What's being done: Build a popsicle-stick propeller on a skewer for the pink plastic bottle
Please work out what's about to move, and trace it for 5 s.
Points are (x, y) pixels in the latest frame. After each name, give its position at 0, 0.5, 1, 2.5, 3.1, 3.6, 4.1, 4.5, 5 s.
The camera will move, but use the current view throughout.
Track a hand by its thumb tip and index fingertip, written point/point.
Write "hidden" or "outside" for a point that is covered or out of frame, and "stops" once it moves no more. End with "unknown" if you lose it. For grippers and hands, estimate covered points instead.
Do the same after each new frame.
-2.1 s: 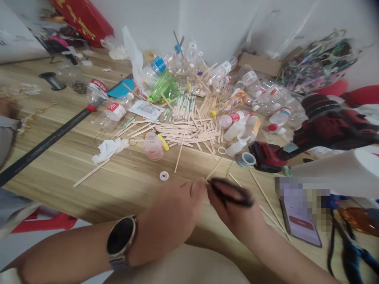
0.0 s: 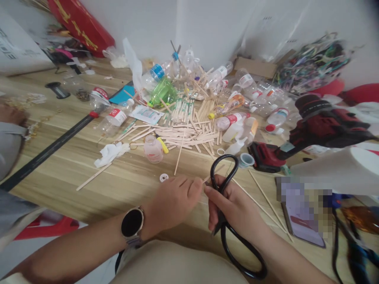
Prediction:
black scissors: (223, 215) (227, 216) (236, 204) (217, 211) (219, 211) (225, 205) (227, 207) (227, 218) (225, 192)
wooden popsicle stick: (208, 179) (214, 180) (213, 170) (211, 178) (209, 180) (210, 180) (210, 182) stops
left hand: (197, 189)/(199, 190) (204, 183)/(202, 207) (202, 178)/(199, 198) (200, 196)/(202, 202) (200, 194)/(202, 201) (204, 200)/(206, 203) (201, 195)/(206, 193) (204, 200)/(209, 192) (201, 190)/(202, 194)
right hand: (204, 185)/(209, 199) (214, 194)/(208, 197) (216, 196)/(215, 204) (219, 194)/(216, 204) (216, 191)/(213, 201) (211, 194)/(216, 206) (208, 192)/(214, 207) (203, 189)/(210, 204) (206, 188)/(212, 197)

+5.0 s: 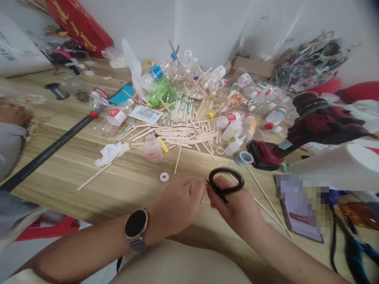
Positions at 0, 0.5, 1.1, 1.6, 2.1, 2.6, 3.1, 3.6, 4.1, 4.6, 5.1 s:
black scissors: (224, 189) (215, 187) (236, 205) (237, 200) (229, 197) (216, 225) (231, 206) (227, 218) (230, 219) (228, 220) (234, 227)
wooden popsicle stick: (207, 180) (209, 174) (203, 162) (211, 176) (211, 182) (213, 192) (211, 189) (208, 183) (206, 173) (204, 173) (209, 174)
left hand: (201, 187)/(202, 191) (195, 183)/(197, 191) (190, 167)/(197, 181) (197, 179)/(200, 195) (203, 188)/(205, 201) (196, 206)/(202, 214) (199, 200)/(202, 208) (200, 190)/(201, 198) (195, 176)/(195, 200) (200, 177)/(195, 196) (198, 179)/(197, 199)
right hand: (205, 186)/(211, 195) (206, 186)/(210, 194) (210, 196)/(211, 203) (213, 192)/(221, 214) (211, 192)/(212, 199) (228, 204)/(217, 207) (208, 197)/(217, 213) (205, 188)/(212, 203) (205, 187)/(210, 200) (202, 185)/(215, 217) (205, 189)/(214, 215)

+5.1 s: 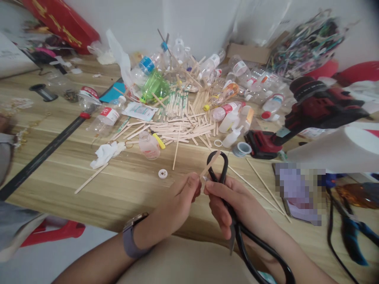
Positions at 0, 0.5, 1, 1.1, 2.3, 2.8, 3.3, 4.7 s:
black scissors: (234, 219) (226, 213) (205, 208) (209, 210) (214, 213) (238, 195) (235, 199) (218, 208)
wooden popsicle stick: (207, 168) (207, 171) (205, 172) (207, 173) (208, 172) (213, 175) (196, 154) (209, 173)
left hand: (196, 173)/(196, 194) (199, 175)/(197, 202) (201, 178)/(197, 196) (202, 179)/(194, 198) (205, 181)/(195, 201) (201, 180)/(194, 211) (187, 168)/(186, 190) (194, 195)/(198, 200)
right hand: (203, 183)/(214, 209) (195, 189)/(204, 201) (216, 188)/(210, 190) (215, 188)/(210, 185) (222, 185)/(214, 180) (209, 192)/(208, 202) (207, 197)/(218, 213) (227, 185)/(214, 180)

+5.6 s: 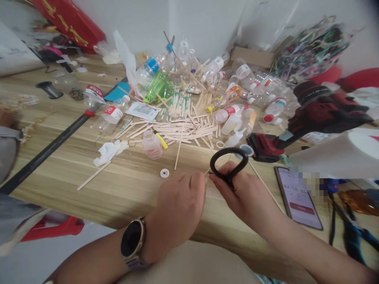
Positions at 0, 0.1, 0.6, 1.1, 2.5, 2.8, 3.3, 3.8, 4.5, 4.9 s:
black scissors: (228, 174) (229, 173) (225, 177) (235, 174) (218, 199) (223, 206) (228, 210) (229, 211) (227, 183) (213, 209)
wooden popsicle stick: (208, 171) (208, 170) (207, 167) (211, 169) (196, 165) (204, 157) (207, 159) (209, 161) (207, 165) (209, 167)
left hand: (197, 180)/(200, 191) (199, 179)/(200, 190) (202, 180)/(206, 170) (207, 181)/(212, 189) (191, 164)/(196, 186) (191, 166)/(194, 185) (193, 166)/(196, 187) (195, 167)/(195, 190) (201, 167)/(196, 193) (206, 171)/(199, 195)
right hand: (213, 173)/(218, 179) (212, 172)/(216, 181) (209, 169)/(215, 183) (214, 172)/(222, 183) (197, 170)/(202, 185) (198, 171)/(206, 190) (204, 174)/(224, 215) (204, 175)/(226, 214) (204, 177)/(212, 195) (220, 182)/(209, 183)

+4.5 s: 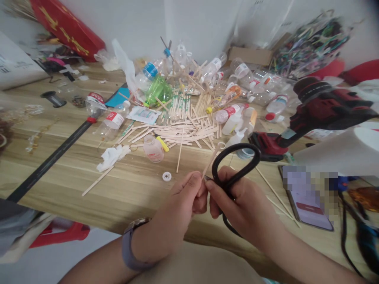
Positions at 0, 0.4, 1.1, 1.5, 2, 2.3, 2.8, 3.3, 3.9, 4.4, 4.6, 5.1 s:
black scissors: (228, 186) (216, 212) (247, 213) (231, 212) (230, 213) (246, 196) (259, 183) (232, 183) (229, 189) (223, 203) (221, 206) (223, 204)
wooden popsicle stick: (207, 168) (210, 169) (211, 171) (212, 173) (215, 172) (217, 172) (202, 160) (207, 168) (210, 171) (217, 172) (217, 170) (221, 170)
left hand: (201, 170)/(198, 197) (207, 174)/(201, 199) (209, 178)/(196, 198) (209, 181)/(199, 205) (212, 180)/(201, 206) (206, 179)/(203, 210) (195, 174)/(200, 186) (200, 185)/(207, 180) (200, 186)/(207, 177) (200, 189)/(212, 175) (202, 188)/(209, 173) (205, 187)/(212, 169)
right hand: (205, 181)/(214, 198) (222, 184)/(211, 186) (236, 181)/(224, 183) (228, 184)/(221, 185) (233, 184)/(222, 187) (222, 186)/(221, 196) (225, 183)/(230, 198) (211, 179)/(214, 195) (209, 180)/(215, 202) (206, 179)/(209, 203) (205, 179)/(210, 206) (208, 174)/(216, 209)

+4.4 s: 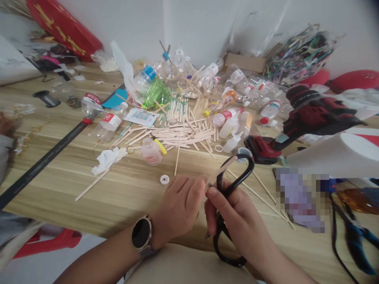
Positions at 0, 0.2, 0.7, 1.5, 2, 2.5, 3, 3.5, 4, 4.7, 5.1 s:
black scissors: (223, 207) (220, 210) (222, 207) (226, 192) (234, 182) (237, 184) (241, 189) (241, 189) (232, 183) (240, 191) (240, 194)
wooden popsicle stick: (216, 175) (215, 174) (220, 174) (213, 170) (209, 167) (216, 173) (220, 184) (222, 183) (213, 173) (216, 179) (220, 183)
left hand: (199, 192)/(211, 179) (201, 192)/(208, 176) (204, 190)/(211, 172) (206, 180)/(214, 178) (197, 172)/(206, 190) (202, 178)/(202, 199) (212, 183)/(206, 207) (213, 184)/(211, 202) (204, 185)/(209, 181) (203, 178)/(208, 193) (211, 184)/(219, 198)
right hand: (205, 183)/(208, 207) (204, 183)/(209, 210) (207, 178)/(215, 213) (209, 175)/(211, 189) (208, 178)/(214, 190) (211, 180)/(217, 193) (214, 185)/(222, 200) (219, 183)/(225, 202) (214, 181)/(219, 191) (213, 185)/(219, 202) (214, 189)/(215, 201)

